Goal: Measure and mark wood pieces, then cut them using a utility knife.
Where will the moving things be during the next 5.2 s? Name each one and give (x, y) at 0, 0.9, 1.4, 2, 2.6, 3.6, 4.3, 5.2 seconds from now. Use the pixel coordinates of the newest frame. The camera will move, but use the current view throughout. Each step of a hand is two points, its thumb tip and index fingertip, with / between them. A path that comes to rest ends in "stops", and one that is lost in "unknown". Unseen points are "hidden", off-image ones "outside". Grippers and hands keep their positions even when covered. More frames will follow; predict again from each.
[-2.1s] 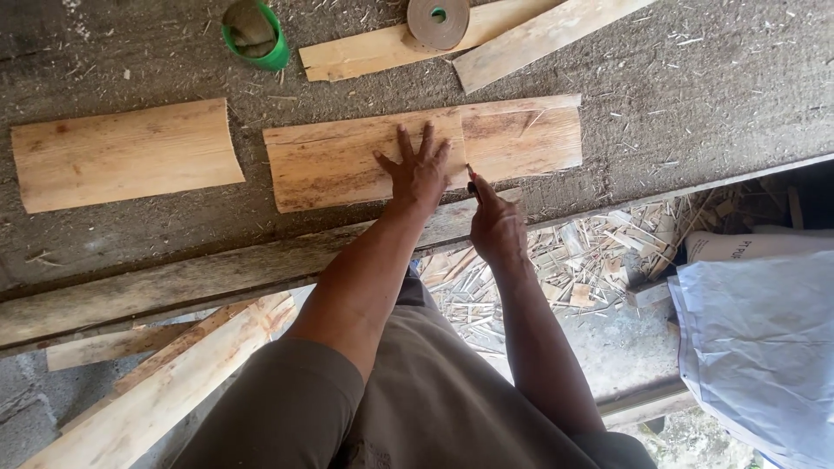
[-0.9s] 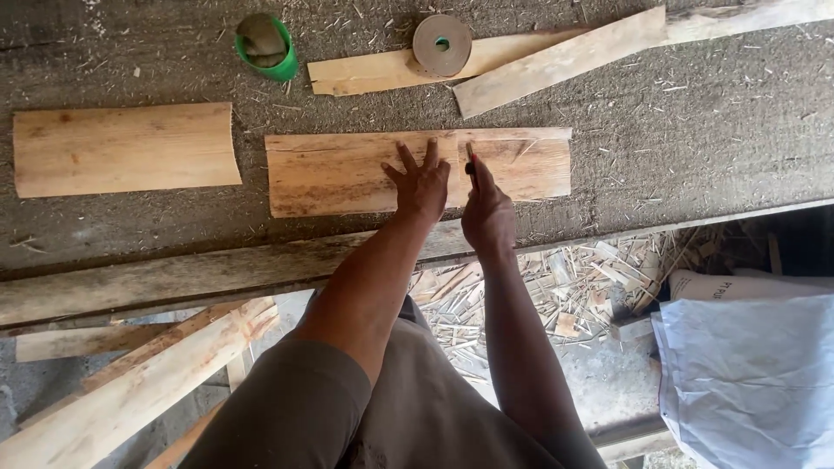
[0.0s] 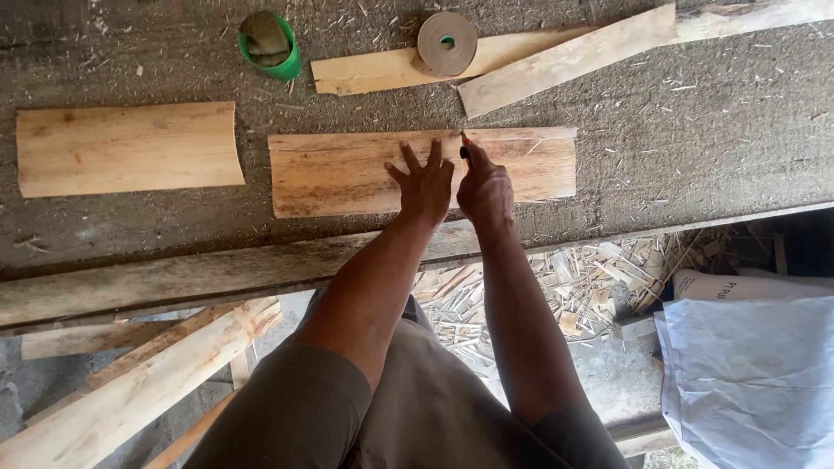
red utility knife: (467, 150) (471, 213) (471, 221) (473, 154) (464, 148) (467, 226) (621, 181) (623, 207)
right hand: (472, 163)/(467, 147) (480, 229)/(469, 210) (482, 244)/(473, 222) (479, 180)/(481, 154) (475, 168)/(470, 142) (481, 240)/(471, 217) (594, 223)/(632, 177) (574, 108)/(574, 119)

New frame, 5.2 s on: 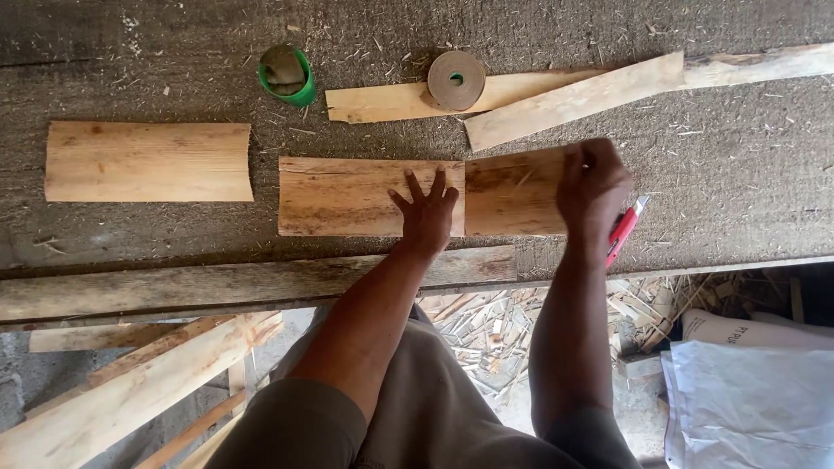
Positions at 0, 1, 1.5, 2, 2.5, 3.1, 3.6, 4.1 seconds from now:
dark-streaked veneer sheet: (371, 198) (371, 198) (371, 198) (386, 194) (435, 190) (471, 106) (551, 154) (548, 150)
short veneer offcut: (517, 194) (590, 146) (589, 179) stops
golden veneer sheet: (149, 162) (149, 162) (149, 162) (149, 162) (149, 162) (149, 162) (149, 162) (165, 159)
left hand: (436, 216)/(450, 192) (437, 222)/(450, 190) (438, 215)/(443, 184) (330, 215)/(306, 197) (340, 210)/(322, 193) (229, 214)/(222, 216) (126, 196)/(98, 196) (142, 188)/(95, 181)
right hand: (576, 146)/(576, 156) (635, 176)/(645, 170) (475, 212)/(478, 202) (473, 208)/(476, 203) (531, 199)/(530, 199) (494, 213)/(495, 213) (541, 205)/(534, 192) (336, 188)/(338, 179)

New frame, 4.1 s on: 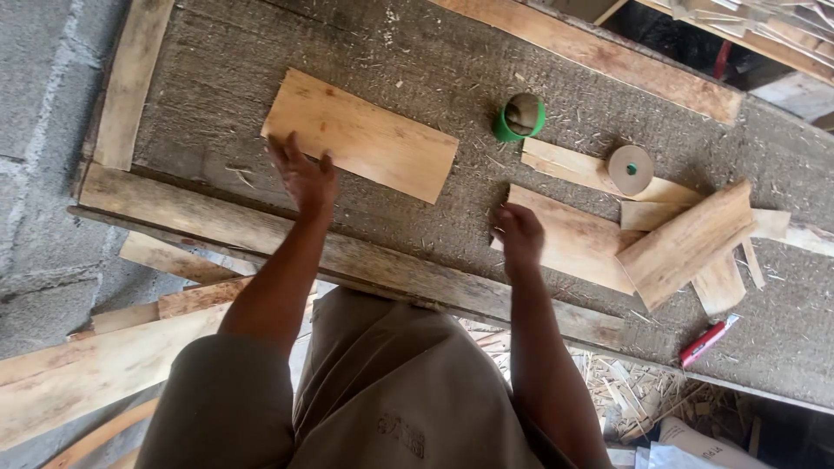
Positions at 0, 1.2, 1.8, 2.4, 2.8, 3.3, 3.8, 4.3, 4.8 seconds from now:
red utility knife: (706, 340) (706, 340) (706, 340) (706, 340) (717, 326) (725, 332) (669, 319) (527, 259) (468, 212)
golden veneer sheet: (361, 135) (396, 129) (391, 126) (395, 118) (406, 116) (403, 116) (402, 134) (404, 142) (404, 144)
left hand: (326, 153)/(291, 132) (410, 193)/(403, 143) (408, 192)/(408, 146) (420, 216)/(409, 172) (410, 220)/(401, 178) (415, 208)/(401, 178) (429, 192)/(420, 157) (425, 192)/(420, 153) (417, 194)/(419, 154)
right hand: (507, 214)/(507, 207) (417, 236)/(413, 233) (468, 287)/(464, 280) (659, 336)/(662, 333) (697, 333)/(720, 343) (705, 338)/(723, 348) (653, 322)/(666, 327) (517, 276)/(528, 270) (464, 225)/(475, 219)

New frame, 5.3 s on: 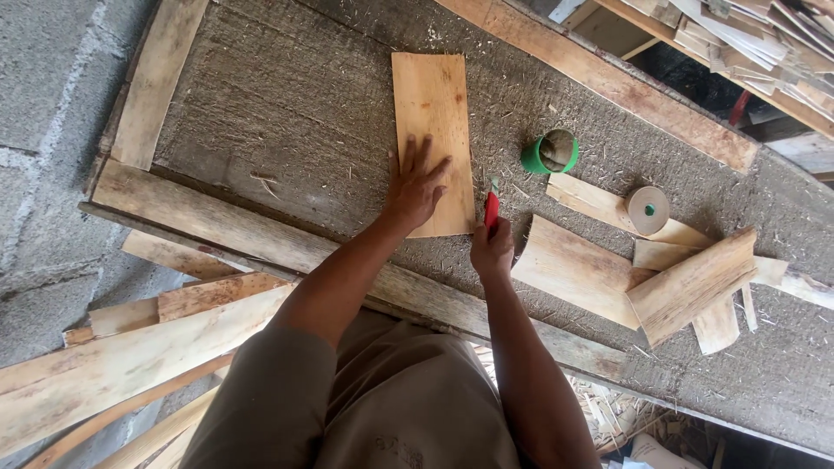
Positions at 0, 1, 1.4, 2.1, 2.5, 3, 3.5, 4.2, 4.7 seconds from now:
red utility knife: (491, 212) (492, 216) (476, 217) (501, 249) (501, 249) (501, 249) (501, 249) (501, 232) (501, 220)
golden veneer sheet: (433, 145) (432, 147) (430, 149) (388, 136) (393, 171) (395, 175) (397, 176) (393, 169) (391, 169)
left hand: (446, 191)/(448, 157) (429, 170)/(404, 126) (416, 152)/(384, 129) (378, 164)/(376, 162) (378, 202)/(375, 218) (405, 156)/(391, 122) (405, 160)/(393, 127) (388, 150)/(367, 119) (392, 164)/(375, 129)
right hand: (481, 223)/(492, 221) (486, 233)/(503, 217) (471, 225)/(486, 205) (456, 208)/(479, 203) (464, 196)/(464, 185) (464, 202)/(466, 191) (464, 204)/(465, 197) (475, 193)/(490, 197) (504, 234)/(515, 227)

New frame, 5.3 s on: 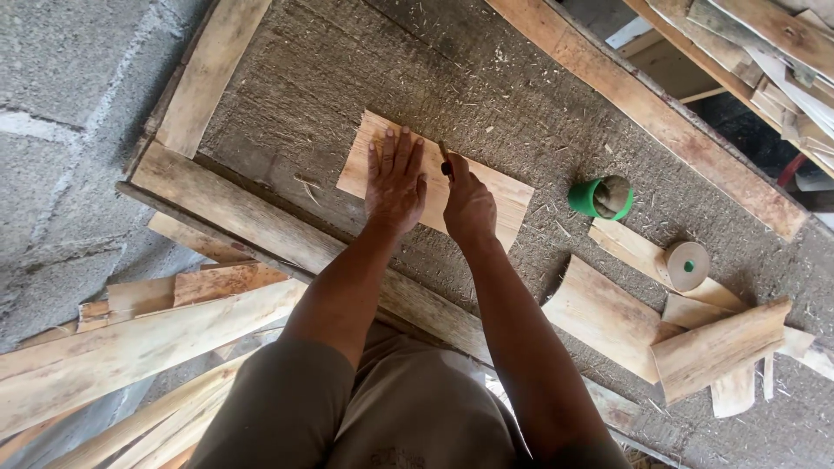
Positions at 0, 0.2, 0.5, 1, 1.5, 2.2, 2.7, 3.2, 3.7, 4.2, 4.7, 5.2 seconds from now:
red utility knife: (447, 164) (441, 161) (437, 160) (440, 168) (446, 201) (460, 231) (439, 163) (437, 160) (443, 179) (453, 224) (542, 252) (542, 267)
left hand: (424, 176)/(418, 138) (423, 175)/(415, 136) (423, 175)/(416, 136) (424, 173)/(416, 135) (423, 174)/(417, 136) (425, 174)/(417, 137) (424, 174)/(415, 137) (424, 174)/(416, 136) (424, 174)/(417, 135) (424, 173)/(417, 135) (426, 171)/(418, 134) (442, 192)/(432, 150)
right hand: (452, 183)/(452, 154) (449, 180)/(446, 153) (450, 183)/(443, 150) (448, 185)/(443, 161) (455, 223)/(449, 199) (469, 243)/(463, 224) (444, 179)/(445, 155) (446, 182)/(444, 151) (456, 199)/(444, 175) (463, 244)/(455, 218) (530, 289)/(541, 243) (473, 234)/(499, 203)

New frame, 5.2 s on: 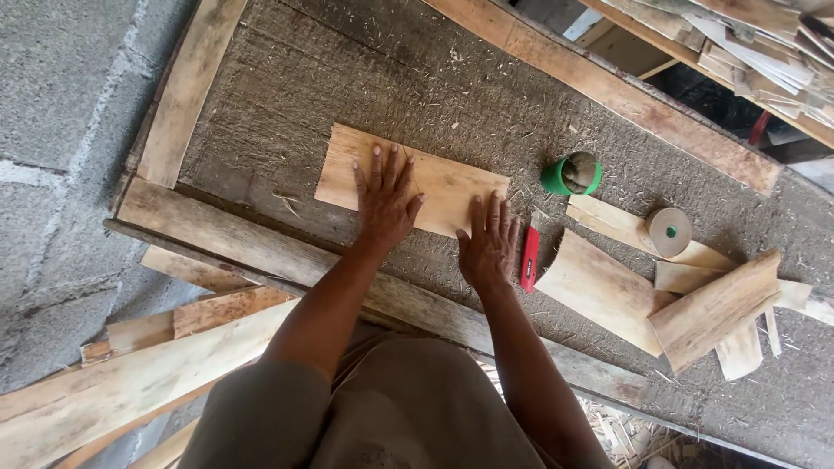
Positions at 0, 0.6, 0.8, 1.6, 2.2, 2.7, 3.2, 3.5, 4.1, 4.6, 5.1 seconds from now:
golden veneer sheet: (412, 185) (410, 185) (410, 184) (410, 179) (412, 183) (420, 190) (423, 191) (418, 186) (396, 185) (379, 169) (383, 171)
left hand: (425, 194)/(409, 155) (424, 196)/(409, 156) (423, 193)/(407, 153) (418, 207)/(404, 166) (376, 204)/(353, 173) (373, 210)/(349, 176) (393, 230)/(382, 213) (391, 238)/(378, 221) (346, 201)/(340, 202) (385, 221)/(383, 212) (384, 225)/(376, 217)
right hand: (461, 230)/(482, 196) (452, 231)/(474, 198) (473, 226)/(494, 195) (462, 233)/(480, 201) (471, 248)/(478, 214) (482, 249)/(481, 215) (497, 228)/(502, 208) (495, 211)/(505, 198) (474, 216)/(480, 211) (449, 223)/(449, 226) (439, 234)/(446, 228)

